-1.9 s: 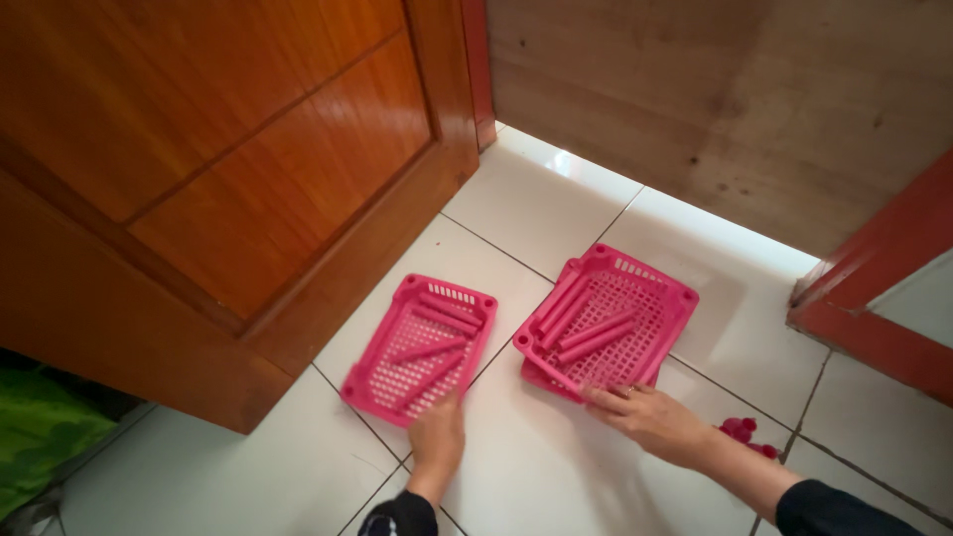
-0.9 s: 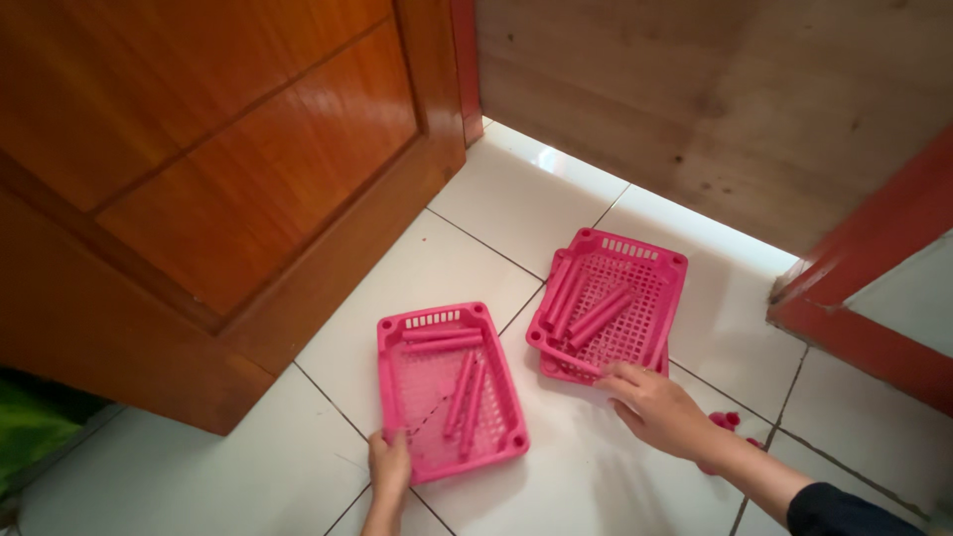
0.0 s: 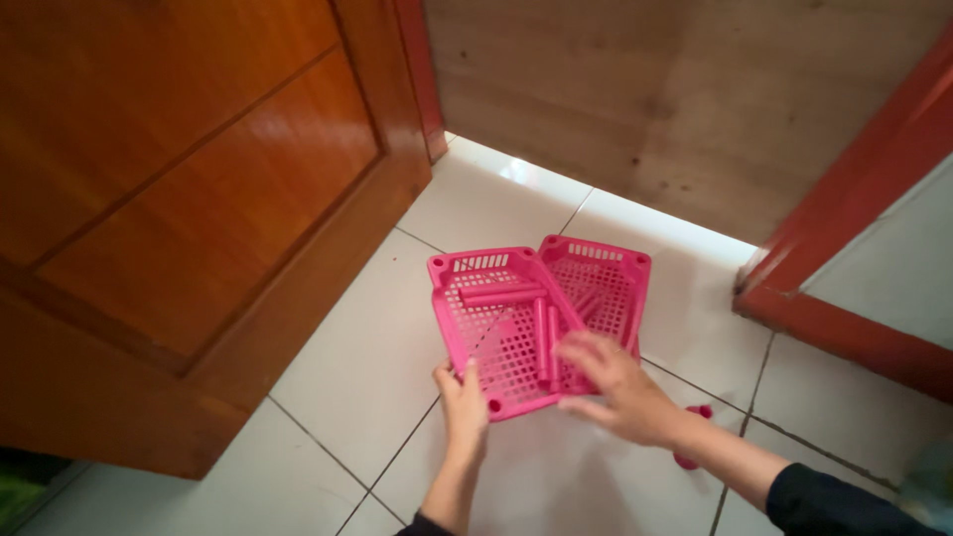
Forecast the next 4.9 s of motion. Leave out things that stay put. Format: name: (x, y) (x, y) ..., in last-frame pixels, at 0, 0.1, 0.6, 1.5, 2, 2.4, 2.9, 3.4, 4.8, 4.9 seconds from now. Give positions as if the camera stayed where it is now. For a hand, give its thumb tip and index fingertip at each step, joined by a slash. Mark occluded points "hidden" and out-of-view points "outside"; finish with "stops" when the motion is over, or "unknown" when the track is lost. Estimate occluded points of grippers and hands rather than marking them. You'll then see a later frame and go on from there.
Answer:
pink plastic basket tray: (509, 332) (529, 320) (568, 278) (548, 317) (481, 330) (462, 321) (455, 338) (429, 355) (440, 392) (439, 394)
bunch of pink plastic rods: (529, 323) (547, 313) hidden hidden hidden hidden hidden hidden hidden hidden
pink funnel-shaped plastic foot: hidden hidden (674, 431) (674, 431) (674, 431) (674, 431) (664, 430) (571, 367) (522, 427) (519, 431)
left hand: (469, 360)/(458, 356) (506, 344)/(486, 337) (583, 361)/(550, 325) (512, 390)/(507, 373) (460, 392)/(457, 373) (473, 390)/(461, 364) (467, 402)/(460, 382) (454, 410)/(438, 389) (449, 441)/(446, 421) (455, 447)/(450, 425)
right hand: (567, 400)/(563, 352) (575, 412)/(567, 378) (595, 347)/(590, 338) (619, 345)/(599, 336) (592, 344)/(573, 344) (678, 417)/(681, 404) (668, 425)/(667, 422) (581, 374)/(569, 363) (546, 435)/(519, 400) (546, 443)/(510, 415)

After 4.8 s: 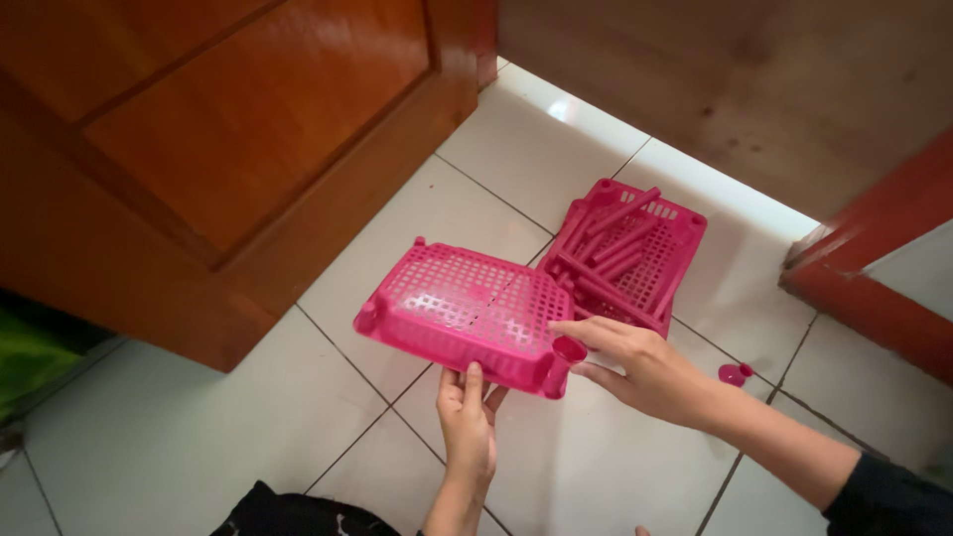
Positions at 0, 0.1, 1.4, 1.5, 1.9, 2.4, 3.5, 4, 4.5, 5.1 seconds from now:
pink plastic basket tray: (469, 316) (468, 317) (418, 297) (412, 295) (403, 300) (390, 295) (435, 269) (472, 233) (495, 220) (502, 221)
pink funnel-shaped plastic foot: (566, 356) (562, 360) (544, 361) (540, 362) (523, 373) (523, 368) (558, 352) (593, 325) (593, 312) (600, 308)
left hand: (473, 364)/(472, 345) (478, 370)/(475, 350) (494, 382)/(481, 351) (491, 380)/(482, 350) (483, 383)/(473, 349) (480, 389)/(469, 355) (508, 353)/(501, 329) (546, 313)/(538, 285) (549, 291)/(549, 274) (561, 291)/(556, 278)
right hand: (578, 372)/(555, 333) (576, 380)/(543, 346) (569, 371)/(538, 332) (568, 373)/(536, 332) (556, 383)/(522, 342) (545, 392)/(525, 350) (551, 366)/(559, 341) (595, 295)/(600, 289) (585, 291)/(609, 297) (601, 267)/(615, 296)

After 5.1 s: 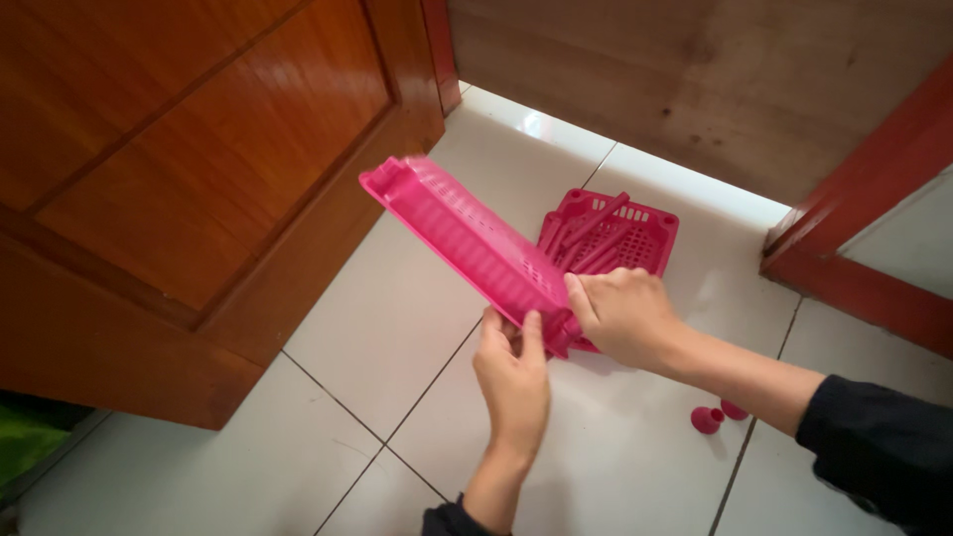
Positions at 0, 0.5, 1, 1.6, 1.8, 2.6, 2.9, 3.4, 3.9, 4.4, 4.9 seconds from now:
pink plastic basket tray: (474, 250) (507, 274) (484, 241) (489, 237) (495, 222) (532, 230) (526, 234) (552, 253) (574, 244) (541, 250) (510, 194)
pink funnel-shaped plastic foot: (570, 323) (589, 346) (589, 340) (589, 332) hidden hidden hidden (632, 335) (575, 350) (584, 335) hidden
left hand: (535, 311)/(530, 298) (541, 314)/(544, 301) (554, 329)/(546, 310) (548, 314)/(542, 287) (559, 318)/(555, 308) (580, 312)/(574, 296) (580, 318)/(572, 297) (557, 309)/(561, 276) (572, 326)/(569, 300) (522, 300)/(535, 286) (571, 296)/(565, 276)
right hand: (573, 284)/(590, 310) (580, 317)/(591, 315) (570, 290)/(588, 323) (586, 297)/(597, 307) (593, 291)/(603, 317) (616, 290)/(625, 305) (604, 295)/(618, 333) (625, 258)/(648, 265) (632, 250)/(661, 235) (625, 248)/(645, 211) (601, 268)/(600, 294)

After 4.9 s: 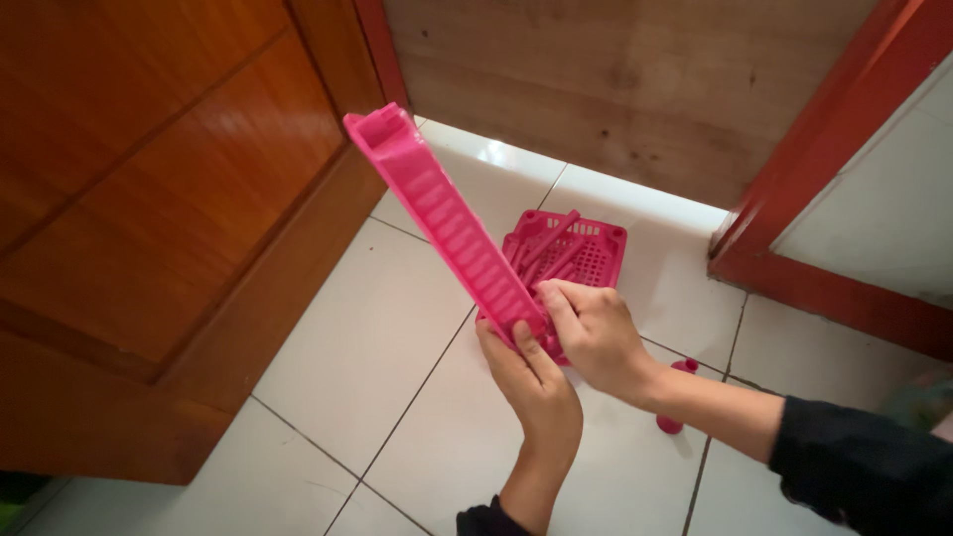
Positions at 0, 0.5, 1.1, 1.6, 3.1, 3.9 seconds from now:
pink plastic basket tray: (454, 231) (522, 259) (501, 288) (515, 277) (433, 262) (452, 268)
pink funnel-shaped plastic foot: hidden hidden (564, 390) (602, 257) (552, 305) hidden
left hand: (518, 321)/(513, 302) (502, 324)/(517, 299) (454, 316)/(473, 309) (404, 301)/(436, 285) (509, 332)/(500, 324) (534, 340)/(521, 325)
right hand: (544, 292)/(547, 316) (538, 369)/(563, 361) (556, 377)/(581, 369) (604, 239)/(590, 256) (543, 301)/(562, 295) (556, 303)/(569, 318)

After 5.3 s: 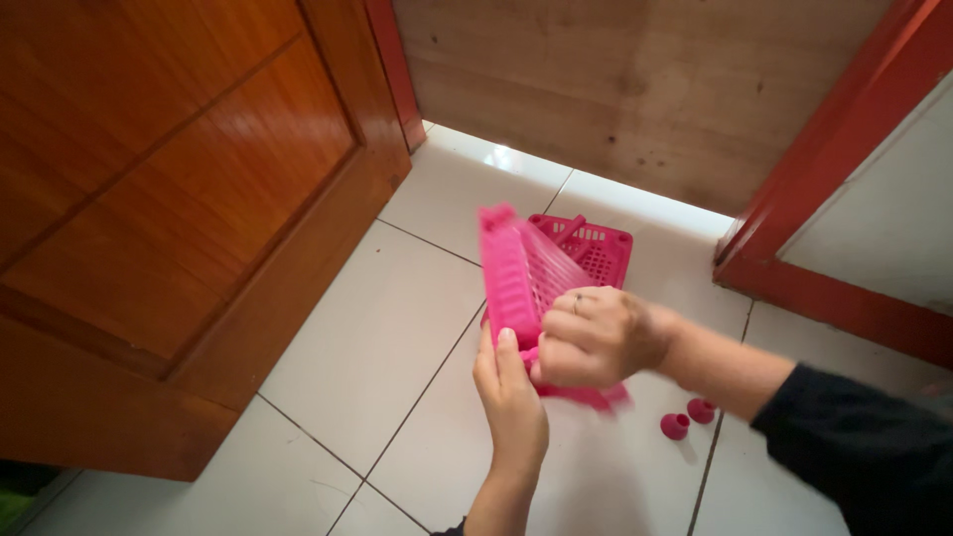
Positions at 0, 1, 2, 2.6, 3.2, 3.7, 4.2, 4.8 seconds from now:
pink plastic basket tray: (543, 305) (444, 260) (388, 270) (436, 285) (429, 283) (485, 307) (445, 300) (456, 299)
pink funnel-shaped plastic foot: hidden (591, 317) (544, 345) hidden hidden hidden hidden hidden
left hand: (504, 336)/(521, 310) (499, 328)/(512, 309) (457, 322)/(460, 294) (475, 308)/(486, 289) (478, 309)/(482, 295) (492, 312)/(498, 298) (478, 314)/(480, 298) (479, 310)/(481, 295)
right hand: (534, 353)/(570, 352) (577, 268)/(576, 303) (546, 373)/(529, 331) (551, 363)/(538, 345) (518, 337)/(537, 352) (531, 357)/(540, 355) (518, 343)/(540, 356) (520, 330)/(537, 339)

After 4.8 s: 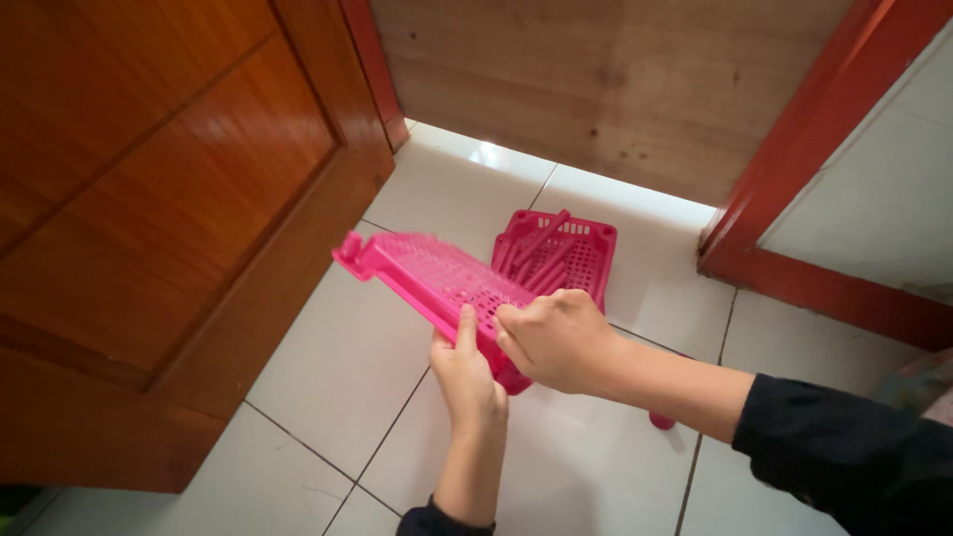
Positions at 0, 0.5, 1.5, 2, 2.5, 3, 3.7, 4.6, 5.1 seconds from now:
pink plastic basket tray: (439, 298) (490, 306) (501, 286) (498, 301) (473, 306) (464, 311) (481, 314) (457, 302) (467, 303)
pink funnel-shaped plastic foot: hidden (482, 345) (448, 324) (436, 331) (401, 351) (390, 348) (409, 339) (398, 258) (429, 236)
pink funnel-shaped plastic foot: (672, 370) (672, 370) (676, 376) (649, 311) (595, 301) (571, 322) (589, 346) (555, 354) (551, 362)
left hand: (462, 308)/(465, 292) (442, 305)/(457, 294) (533, 355)/(525, 331) (523, 361)/(521, 336) (497, 370)/(492, 342) (489, 370)/(482, 344) (508, 375)/(501, 352) (446, 345)/(465, 311) (471, 333)/(482, 311)
right hand: (503, 327)/(521, 335) (561, 244)/(577, 230) (674, 379)/(661, 355) (647, 314)/(656, 307) (610, 315)/(613, 312) (596, 342)/(584, 334) (607, 365)/(563, 338) (559, 382)/(539, 334) (541, 378)/(566, 371)

